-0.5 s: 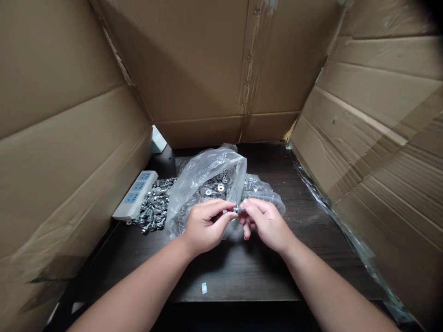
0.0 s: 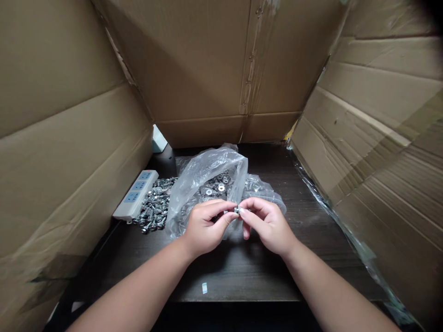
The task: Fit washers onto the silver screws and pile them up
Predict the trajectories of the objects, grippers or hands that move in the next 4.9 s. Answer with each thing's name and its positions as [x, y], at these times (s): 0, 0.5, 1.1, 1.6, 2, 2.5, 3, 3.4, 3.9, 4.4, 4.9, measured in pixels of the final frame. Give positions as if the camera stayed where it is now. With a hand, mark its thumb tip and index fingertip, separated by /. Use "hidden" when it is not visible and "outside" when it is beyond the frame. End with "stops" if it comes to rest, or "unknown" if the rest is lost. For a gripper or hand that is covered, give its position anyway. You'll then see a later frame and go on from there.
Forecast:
silver screw with washers: [237, 210] [239, 213] [237, 209] [236, 208] [236, 209] [240, 210] [238, 207] [237, 208] [238, 208] [240, 213] [244, 219]
left hand: [238, 214]/[241, 210] [238, 217]/[245, 212] [237, 213]/[241, 210] [236, 211]/[239, 208] [236, 213]/[240, 208] [236, 217]/[243, 208] [233, 210]/[238, 205] [235, 212]/[241, 207] [235, 211]/[240, 208] [237, 219]/[249, 211] [235, 227]/[250, 215]
right hand: [239, 211]/[239, 214] [241, 205]/[243, 223] [239, 211]/[238, 216] [239, 207]/[239, 212] [240, 212]/[238, 215] [242, 202]/[242, 220] [237, 212]/[234, 211] [239, 209]/[237, 214] [238, 212]/[237, 212] [240, 202]/[241, 222] [235, 215]/[244, 226]

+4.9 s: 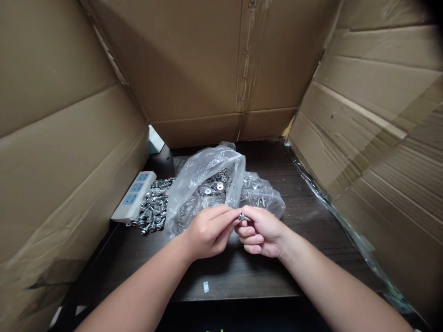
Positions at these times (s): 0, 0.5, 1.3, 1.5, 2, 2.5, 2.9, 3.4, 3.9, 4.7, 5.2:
silver screw with washers: [243, 218] [237, 208] [236, 209] [239, 211] [156, 180] hidden hidden hidden hidden hidden hidden
silver screw: hidden hidden hidden hidden hidden hidden hidden [224, 237] [227, 243] [218, 214] [209, 214]
left hand: [234, 225]/[249, 213] [234, 212]/[242, 207] [234, 213]/[240, 209] [234, 211]/[241, 211] [153, 183]/[158, 183] [147, 189]/[149, 193] [197, 191]/[208, 196] [216, 203]/[233, 208] [228, 215]/[235, 223] [220, 211]/[219, 219] [211, 220]/[211, 213]
right hand: [234, 213]/[243, 224] [238, 204]/[242, 219] [237, 205]/[244, 223] [244, 196]/[242, 217] [247, 196]/[240, 211] [245, 198]/[239, 214] [244, 212]/[240, 222] [226, 225]/[225, 230] [234, 238]/[223, 230] [235, 201]/[233, 197] [202, 207]/[204, 200]

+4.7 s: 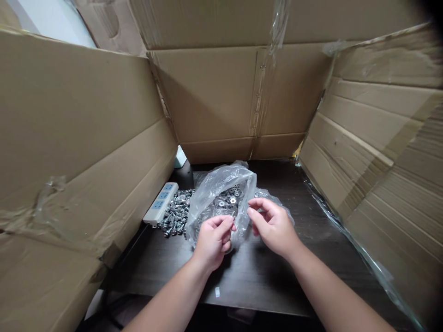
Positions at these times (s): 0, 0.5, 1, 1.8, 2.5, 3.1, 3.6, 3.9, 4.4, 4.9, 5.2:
silver screw: [233, 219] [226, 218] [225, 215] [221, 215] [229, 218] [232, 225] [230, 224] [236, 215] [250, 208] [248, 213] [249, 213]
silver washer: hidden hidden hidden hidden [227, 219] [228, 226] [225, 224] [232, 216] [246, 208] [245, 214] [246, 214]
small silver nut: hidden hidden hidden hidden hidden hidden hidden [251, 203] [257, 207] [253, 212] [254, 213]
left hand: [235, 217]/[234, 225] [228, 223]/[227, 218] [225, 220]/[225, 216] [225, 215]/[227, 215] [226, 219]/[228, 222] [230, 228]/[231, 220] [228, 229]/[227, 219] [236, 220]/[233, 212] [251, 212]/[247, 207] [249, 217]/[248, 213] [248, 217]/[248, 213]
right hand: [248, 208]/[247, 206] [218, 215]/[220, 210] [214, 210]/[215, 206] [230, 216]/[218, 214] [221, 198]/[225, 204] unknown

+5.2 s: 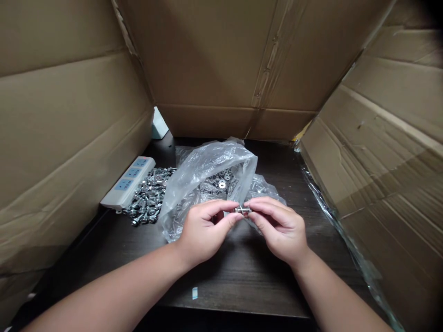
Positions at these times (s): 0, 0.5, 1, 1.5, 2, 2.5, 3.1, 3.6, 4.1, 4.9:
left hand: [240, 215]/[240, 209] [242, 219]/[247, 214] [240, 215]/[242, 208] [242, 218]/[246, 213] [239, 212]/[242, 208] [242, 218]/[248, 212] [240, 216]/[245, 210] [241, 221]/[249, 214] [240, 213]/[242, 210] [241, 214]/[243, 212]
right hand: [252, 216]/[246, 210] [253, 207]/[247, 206] [251, 218]/[245, 207] [251, 213]/[243, 215] [255, 221]/[248, 197] [252, 213]/[252, 233] [251, 219]/[247, 214] [254, 202]/[247, 229] [248, 218]/[246, 212] [254, 215]/[248, 200]

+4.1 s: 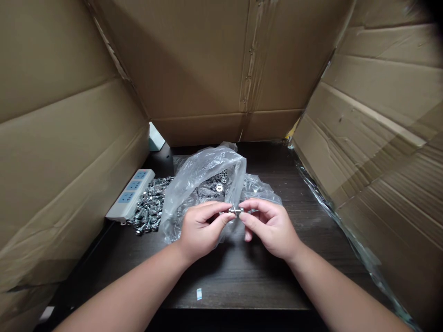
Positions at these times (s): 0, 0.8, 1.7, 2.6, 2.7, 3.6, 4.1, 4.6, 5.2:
right hand: [240, 217]/[239, 211] [244, 214]/[240, 201] [249, 198]/[239, 216] [245, 198]/[241, 227] [248, 198]/[240, 216] [243, 202]/[241, 231] [239, 221]/[237, 212] [242, 208]/[242, 233] [240, 218]/[237, 211]

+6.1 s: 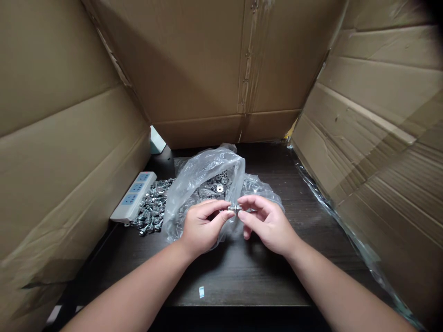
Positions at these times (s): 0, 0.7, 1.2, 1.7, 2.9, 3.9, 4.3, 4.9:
silver screw: [235, 208] [239, 217] [236, 209] [239, 216] [239, 214] stops
silver washer: [232, 208] [236, 217] [232, 209] [236, 216] [236, 214] stops
small silver nut: [238, 208] [243, 218] [239, 210] [242, 217] [242, 215] [242, 216] [239, 211] [241, 213]
left hand: [232, 210]/[234, 209] [238, 221]/[242, 217] [235, 213]/[236, 211] [239, 219]/[243, 216] [238, 217]/[239, 215] [238, 218]/[241, 216] [236, 213]/[237, 211] [237, 216]/[239, 213]
right hand: [240, 212]/[238, 206] [241, 204]/[244, 228] [239, 215]/[237, 209] [239, 207]/[241, 227] [245, 198]/[240, 218] [242, 202]/[241, 223] [240, 216]/[237, 209] [240, 213]/[239, 212]

